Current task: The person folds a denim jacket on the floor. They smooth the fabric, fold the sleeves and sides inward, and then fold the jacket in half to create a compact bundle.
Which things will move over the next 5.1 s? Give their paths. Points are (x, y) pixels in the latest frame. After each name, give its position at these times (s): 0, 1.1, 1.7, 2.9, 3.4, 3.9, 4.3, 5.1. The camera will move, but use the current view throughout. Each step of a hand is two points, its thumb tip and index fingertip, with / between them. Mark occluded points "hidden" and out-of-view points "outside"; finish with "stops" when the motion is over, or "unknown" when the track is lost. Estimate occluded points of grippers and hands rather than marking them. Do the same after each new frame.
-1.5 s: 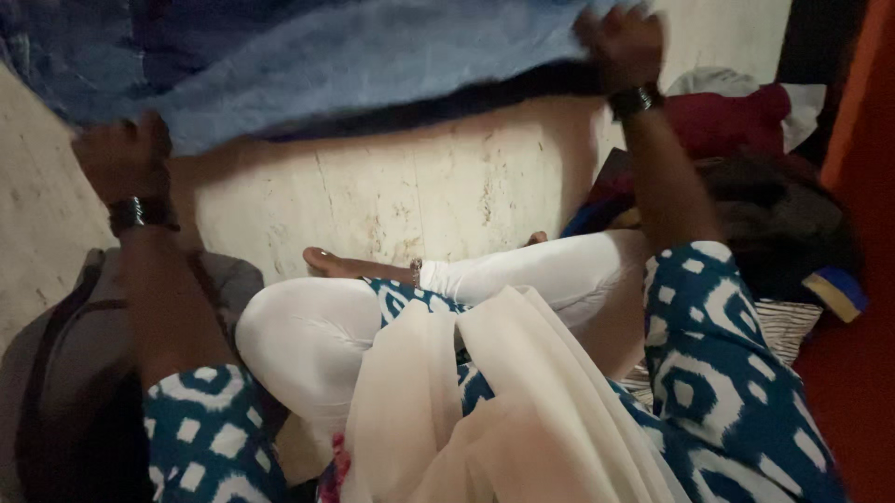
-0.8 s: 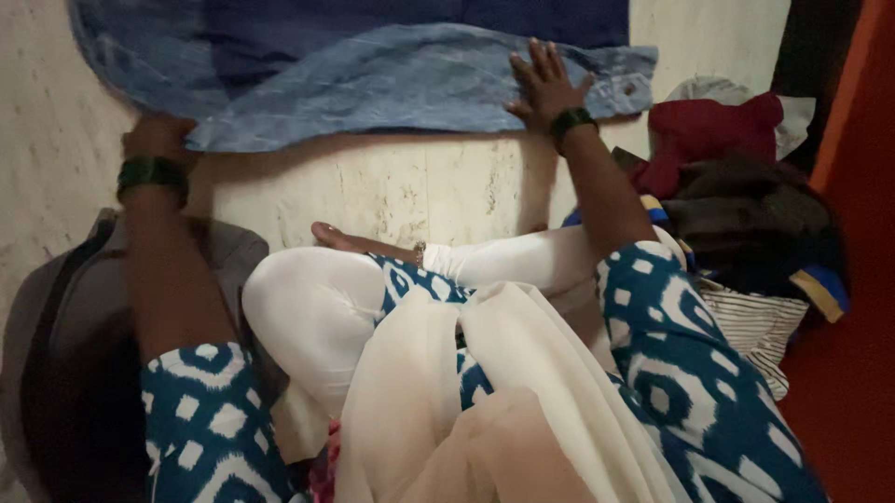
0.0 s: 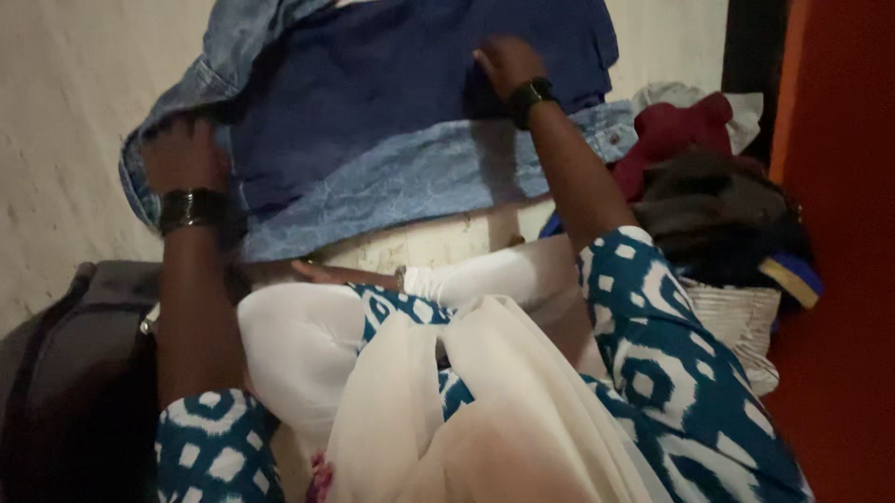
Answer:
blue denim jacket: (371, 119) (362, 82) (382, 119) (373, 123) (372, 122) (376, 137) (376, 137) (407, 126)
left hand: (228, 162)/(200, 127) (157, 105)/(146, 75) (253, 106)/(290, 111) (313, 122)/(315, 105) (318, 124)/(314, 113) (305, 95)/(302, 91) (327, 154)/(329, 141) (411, 110)/(384, 58)
right hand: (479, 56)/(485, 53) outside outside unknown

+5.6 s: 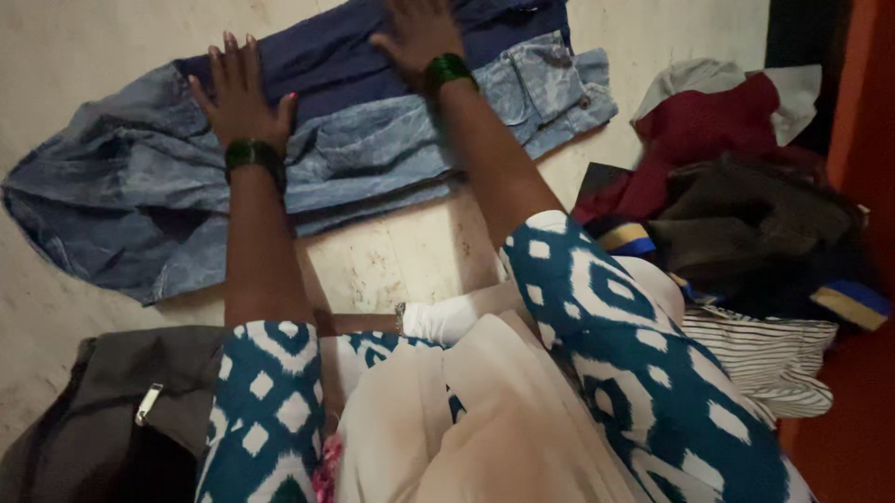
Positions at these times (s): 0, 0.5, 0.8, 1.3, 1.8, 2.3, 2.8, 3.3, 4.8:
blue denim jacket: (315, 140) (278, 149) (299, 138) (270, 178) (276, 193) (301, 154) (330, 143) (334, 148) (336, 114)
left hand: (294, 99)/(251, 44) (112, 230)/(110, 232) (143, 189)/(172, 180) (144, 183)/(83, 175) (181, 218)/(182, 210) (166, 166)/(159, 169) (160, 203)/(152, 201) (214, 133)/(165, 118) (181, 118)/(191, 109)
right hand: (381, 43)/outside (540, 70)/(571, 53) (583, 64)/(589, 72) (687, 133)/(703, 90) (663, 151)/(699, 112) (652, 6)/(658, 7) unknown

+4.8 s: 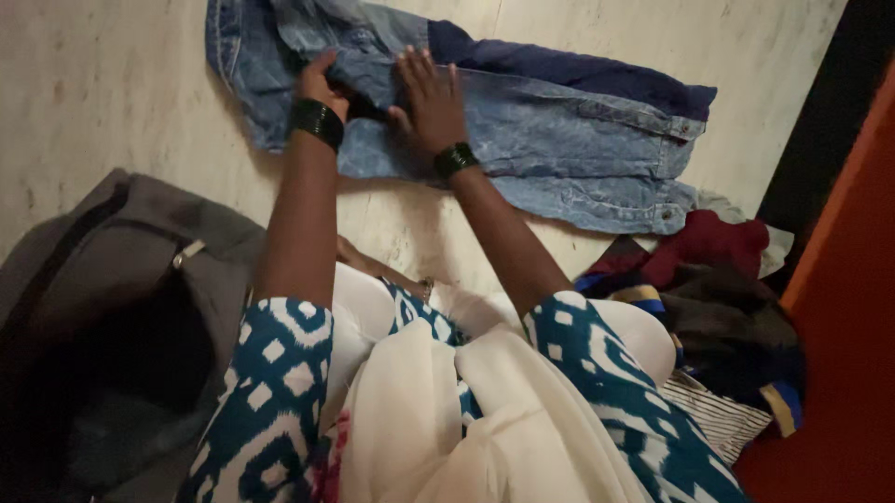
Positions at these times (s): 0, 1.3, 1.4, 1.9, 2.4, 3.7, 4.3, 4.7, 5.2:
blue denim jacket: (454, 112) (449, 124) (448, 122) (453, 107) (430, 113) (404, 70) (386, 89) (399, 79) (385, 59)
left hand: (323, 43)/(334, 41) (325, 127)/(306, 131) (322, 122)/(299, 127) (317, 32)/(318, 16) (386, 91)/(368, 47) (566, 99)/(565, 62) (452, 111)/(474, 109) (458, 88)/(452, 84) (470, 111)/(467, 105)
right hand: (396, 104)/(408, 54) (412, 170)/(420, 127) (420, 171)/(431, 127) (441, 173)/(446, 135) (540, 159)/(559, 150) (597, 118)/(572, 101) (498, 116)/(506, 93) (615, 135)/(608, 104) (580, 120)/(573, 109)

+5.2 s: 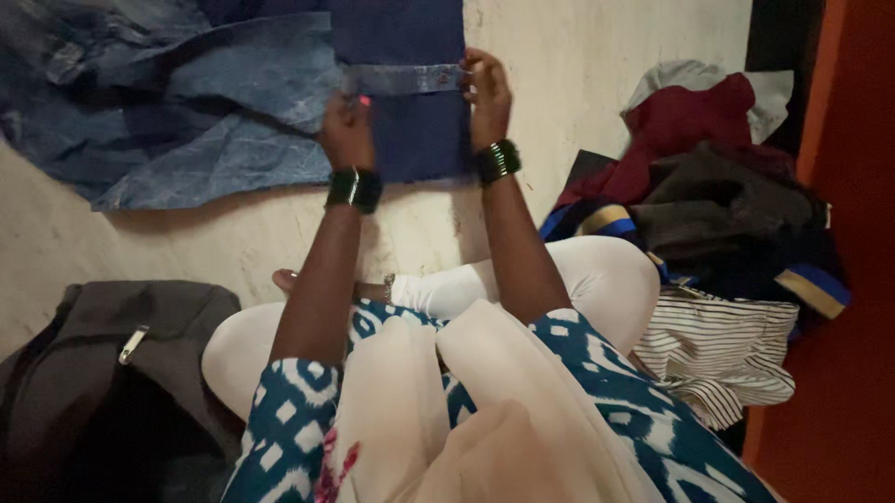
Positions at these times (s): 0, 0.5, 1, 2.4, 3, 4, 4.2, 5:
blue denim jacket: (238, 98) (222, 82) (232, 88) (338, 84) (345, 100) (391, 111) (379, 120) (351, 121)
left hand: (364, 103)/(359, 98) (361, 4)/outside (357, 42)/(355, 56) (389, 162)/(364, 110) (429, 155)/(414, 130) (489, 69)/(539, 79) (423, 102)/(466, 90) (243, 133)/(243, 145)
right hand: (479, 64)/(469, 52) (415, 103)/(417, 78) (391, 109)/(375, 83) (500, 81)/(514, 40) (526, 74)/(565, 41) (494, 110)/(545, 53) (417, 154)/(468, 77) (433, 113)/(457, 86)

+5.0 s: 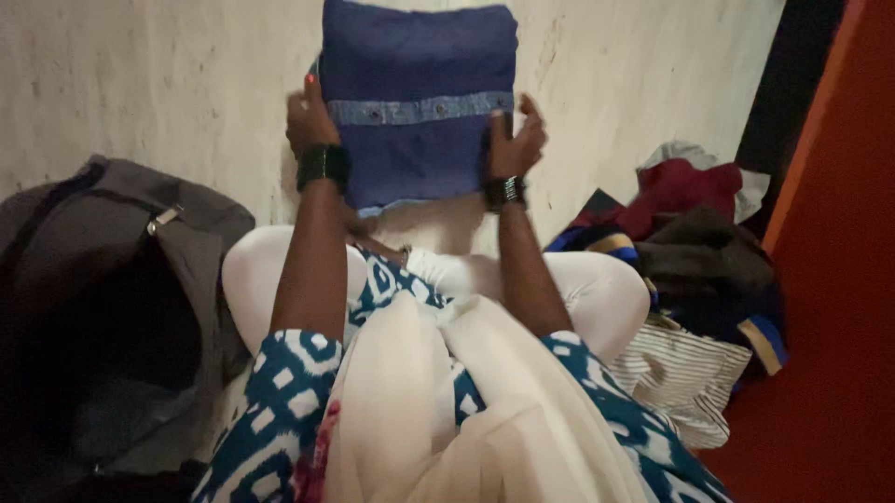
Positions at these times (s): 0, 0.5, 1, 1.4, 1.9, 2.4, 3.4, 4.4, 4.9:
blue denim jacket: (417, 106) (418, 107) (419, 111) (427, 118) (435, 108) (420, 128) (439, 119) (446, 137) (450, 128)
left hand: (323, 85)/(311, 100) (347, 95)/(314, 81) (415, 98)/(391, 42) (409, 119)/(376, 74) (417, 147)/(393, 139) (356, 96)/(406, 92) (379, 153)/(350, 128) (421, 145)/(413, 139) (436, 97)/(438, 117)
right hand: (487, 120)/(513, 105) (487, 144)/(514, 127) (451, 115)/(482, 76) (525, 86)/(537, 76) (496, 126)/(505, 124) (466, 198)/(465, 203) (483, 183)/(474, 171) (462, 149)/(466, 147) (451, 148)/(464, 124)

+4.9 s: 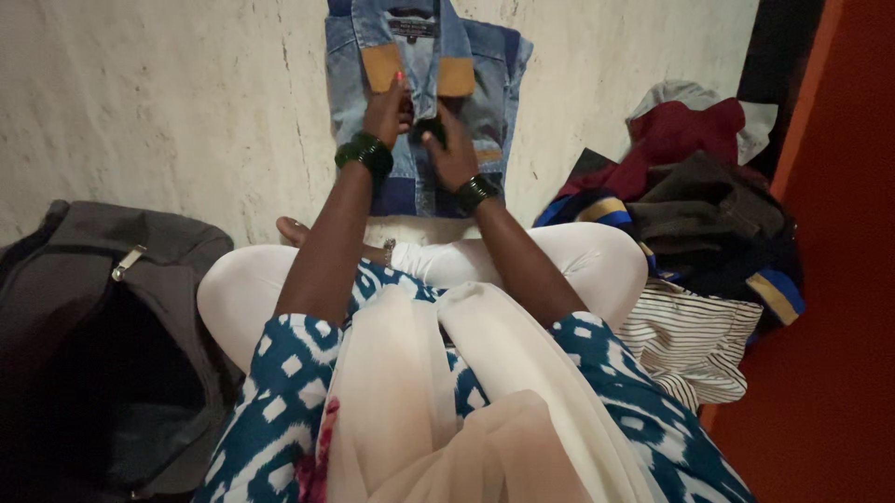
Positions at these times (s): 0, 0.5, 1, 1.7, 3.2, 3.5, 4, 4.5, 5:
blue denim jacket: (424, 109) (428, 112) (425, 111) (424, 97) (414, 89) (425, 89) (426, 95) (431, 88) (414, 100)
left hand: (404, 76)/(411, 97) (436, 73)/(426, 73) (421, 113)/(408, 91) (329, 44)/(322, 6) (326, 43)/(329, 46) (343, 42)/(315, 24) (428, 125)/(391, 88) (429, 133)/(402, 89) (437, 188)/(436, 152)
right hand: (427, 133)/(437, 103) (430, 130)/(446, 110) (416, 140)/(430, 117) (499, 47)/(493, 18) (500, 45)/(508, 35) (524, 49)/(533, 44) (453, 101)/(492, 68) (519, 92)/(540, 72) (435, 124)/(447, 111)

